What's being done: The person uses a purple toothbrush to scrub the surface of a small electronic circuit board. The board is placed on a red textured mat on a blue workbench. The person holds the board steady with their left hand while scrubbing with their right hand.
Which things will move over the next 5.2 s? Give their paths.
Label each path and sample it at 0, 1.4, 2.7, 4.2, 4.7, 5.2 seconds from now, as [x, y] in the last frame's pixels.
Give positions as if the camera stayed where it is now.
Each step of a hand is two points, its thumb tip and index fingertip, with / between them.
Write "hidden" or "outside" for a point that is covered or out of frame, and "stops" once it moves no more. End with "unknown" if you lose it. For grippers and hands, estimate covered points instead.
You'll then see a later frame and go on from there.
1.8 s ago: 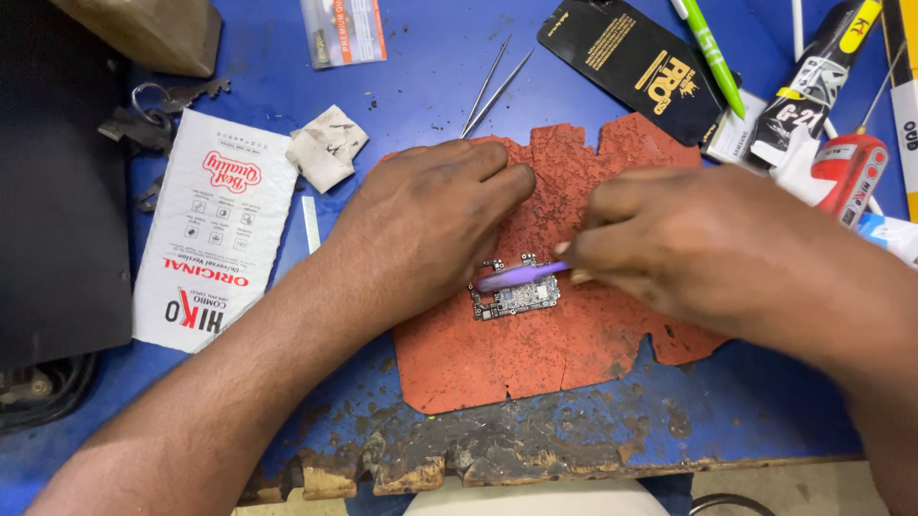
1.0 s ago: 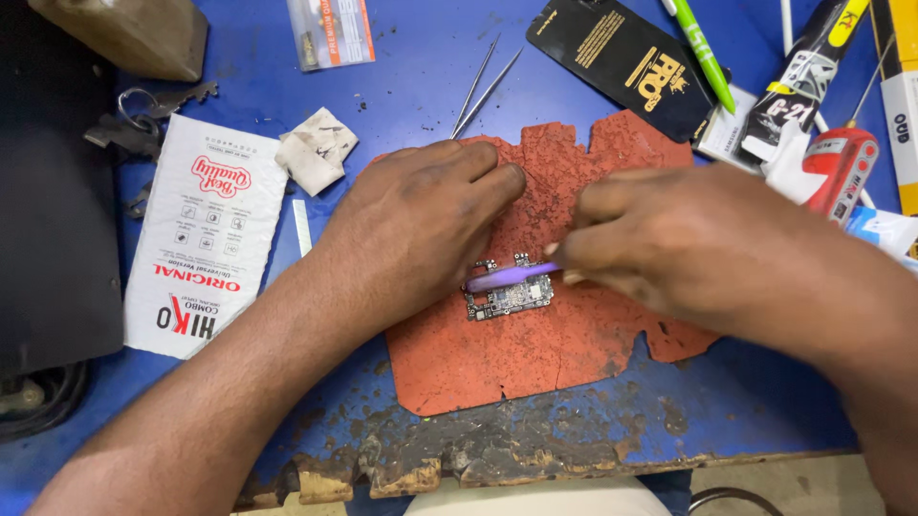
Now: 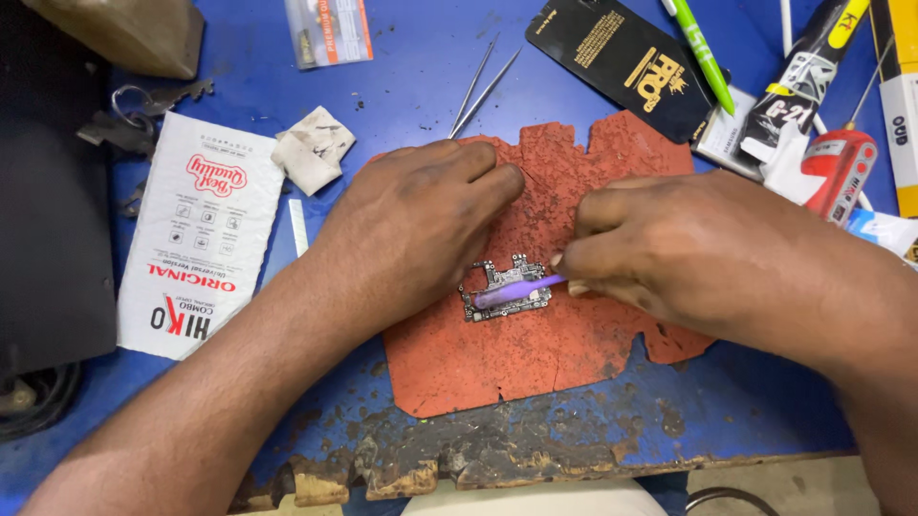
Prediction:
purple toothbrush: [525, 287] [530, 302] [548, 294] [578, 285] [535, 304] [548, 297]
right hand: [613, 304]/[584, 280] [640, 326]/[591, 296] [605, 303]/[599, 277] [626, 289]/[618, 267] [610, 313]/[596, 289] [619, 308]/[611, 280]

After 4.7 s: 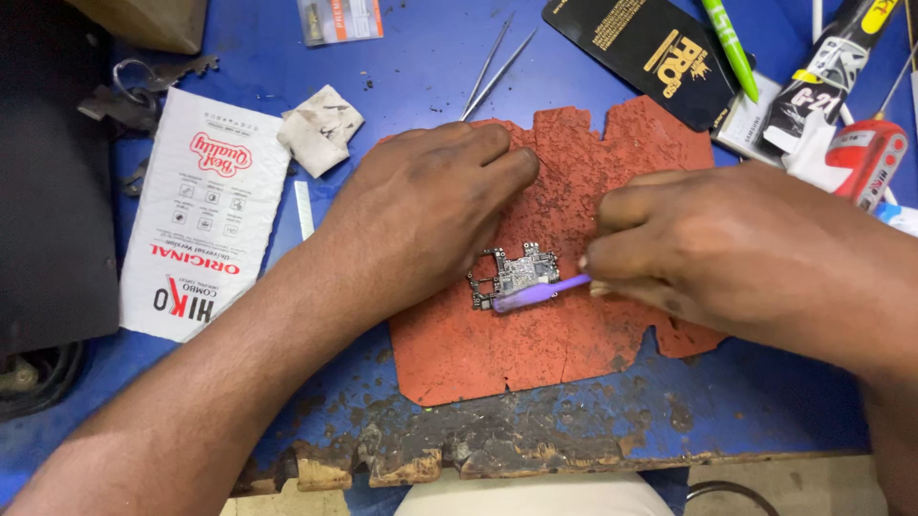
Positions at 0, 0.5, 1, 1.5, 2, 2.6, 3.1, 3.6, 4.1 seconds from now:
purple toothbrush: [546, 291] [560, 285] [580, 278] [540, 288] [528, 292] [573, 292] [565, 289] [568, 208] [658, 100]
left hand: [498, 207]/[514, 180] [501, 206]/[514, 182] [499, 203]/[513, 179] [496, 209]/[512, 182] [499, 209]/[508, 185] [498, 212]/[511, 185] [503, 208]/[510, 182] [518, 146]/[531, 128] [544, 171]/[566, 207]
right hand: [624, 302]/[610, 278] [634, 298]/[626, 269] [635, 285]/[629, 260] [633, 305]/[617, 281] [651, 329]/[603, 285] [630, 300]/[626, 276] [631, 291]/[628, 270] [624, 239]/[627, 196] [657, 144]/[655, 106]

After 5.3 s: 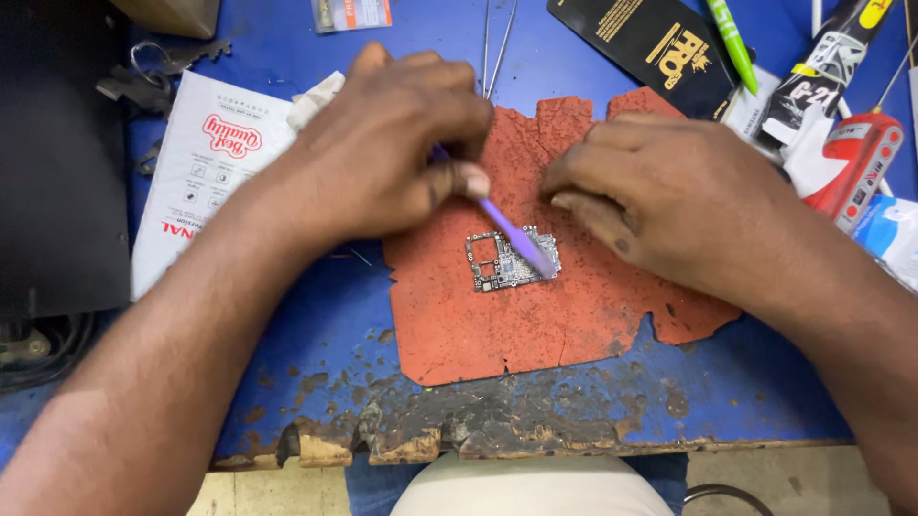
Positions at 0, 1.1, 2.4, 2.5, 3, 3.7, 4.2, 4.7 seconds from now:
purple toothbrush: [502, 224] [493, 231] [495, 236] [500, 236] [492, 232] [513, 262] [507, 240] [499, 241]
metal tweezers: [495, 52] [485, 78] stops
left hand: [487, 197]/[461, 158] [468, 192]/[446, 174] [473, 196]/[455, 177] [466, 192]/[455, 179] [470, 189]/[454, 173] [489, 207]/[461, 193] [480, 199]/[462, 182] [474, 201]/[465, 175]
right hand: [563, 214]/[552, 187] [573, 250]/[536, 224] [572, 250]/[535, 227] [571, 243]/[535, 222] [581, 232]/[539, 208] [573, 212]/[556, 190] [578, 219]/[558, 192] [575, 222]/[557, 196]

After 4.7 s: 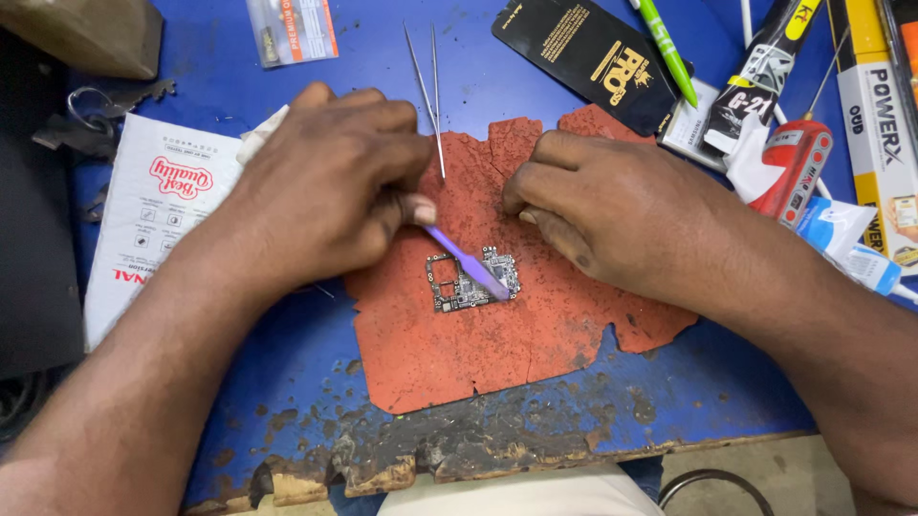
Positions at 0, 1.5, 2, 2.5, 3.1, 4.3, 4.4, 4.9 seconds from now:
purple toothbrush: [459, 255] [443, 243] [462, 273] [447, 253] [453, 251] [459, 236] [476, 262] [459, 239]
left hand: [430, 217]/[420, 191] [414, 209]/[394, 185] [431, 228]/[404, 207] [417, 215]/[389, 193] [419, 207]/[397, 188] [426, 197]/[399, 183] [440, 211]/[419, 190] [425, 202]/[399, 185]

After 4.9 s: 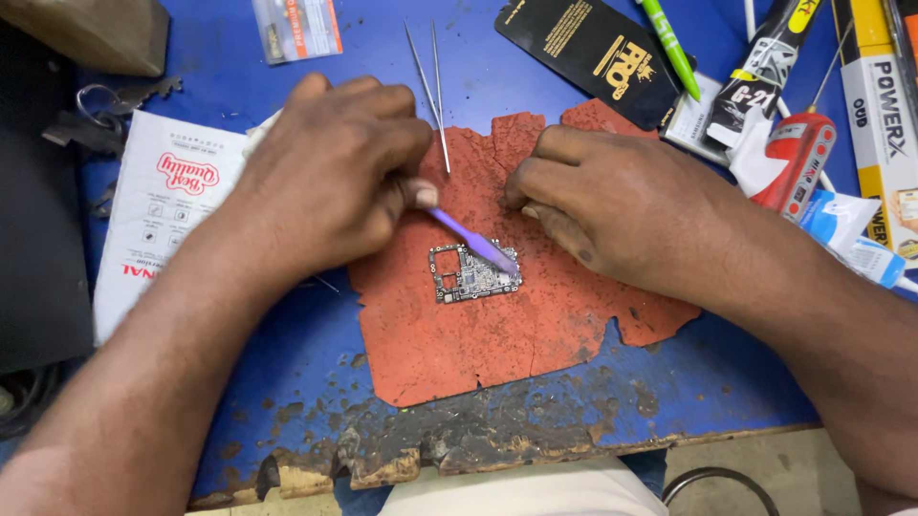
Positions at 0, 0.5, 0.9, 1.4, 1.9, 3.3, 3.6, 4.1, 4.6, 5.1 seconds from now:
purple toothbrush: [468, 235] [463, 237] [448, 223] [465, 267] [459, 267] [476, 248] [482, 245] [467, 228] [476, 245] [493, 273]
left hand: [434, 198]/[409, 181] [434, 199]/[406, 184] [415, 181]/[383, 162] [428, 221]/[411, 198] [425, 217]/[399, 202] [442, 208]/[425, 190] [445, 204]/[429, 189] [434, 190]/[423, 177] [449, 207]/[430, 189] [454, 217]/[437, 204]

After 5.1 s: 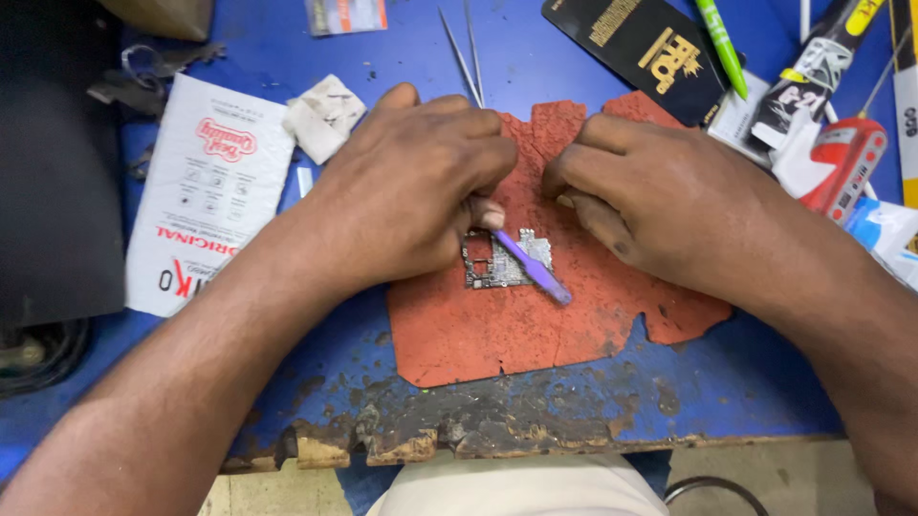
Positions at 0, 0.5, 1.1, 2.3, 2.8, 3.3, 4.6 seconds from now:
purple toothbrush: [525, 261] [512, 245] [500, 250] [486, 255] [778, 387] [741, 407] [531, 273]
left hand: [489, 201]/[473, 187] [469, 197]/[456, 177] [459, 200]/[447, 177] [453, 210]/[447, 182] [774, 358]/[808, 323] [737, 366]/[755, 341] [492, 217]/[471, 205]

